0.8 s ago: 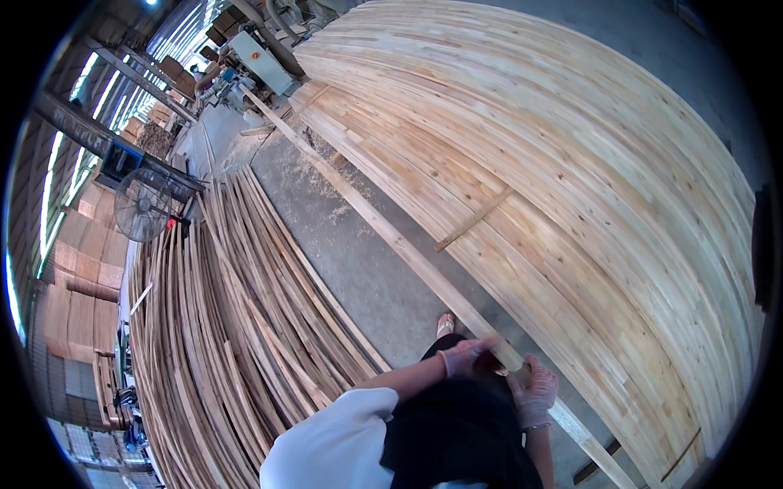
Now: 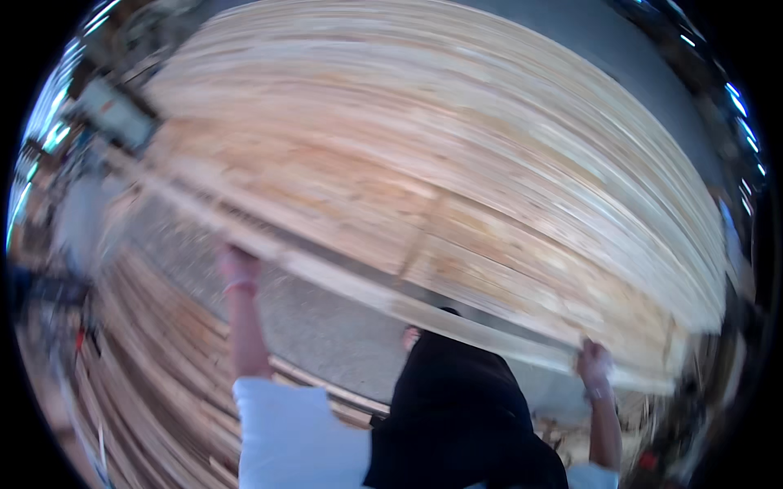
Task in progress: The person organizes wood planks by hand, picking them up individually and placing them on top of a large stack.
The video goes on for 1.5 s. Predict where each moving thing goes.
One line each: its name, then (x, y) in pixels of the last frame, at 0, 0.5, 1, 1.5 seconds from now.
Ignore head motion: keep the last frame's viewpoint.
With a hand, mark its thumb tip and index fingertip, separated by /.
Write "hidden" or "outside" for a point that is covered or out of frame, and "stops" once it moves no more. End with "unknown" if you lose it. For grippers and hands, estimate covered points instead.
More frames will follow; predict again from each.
long narrow pale wood plank: (365, 291) (389, 305) (338, 284) (260, 224)
left hand: (225, 230)/(238, 220) (446, 358)/(454, 351) (323, 280)/(338, 281) (376, 286)/(384, 298)
right hand: (587, 340)/(582, 354) (427, 312)/(429, 309) (511, 333)/(512, 338) (457, 313)/(458, 301)

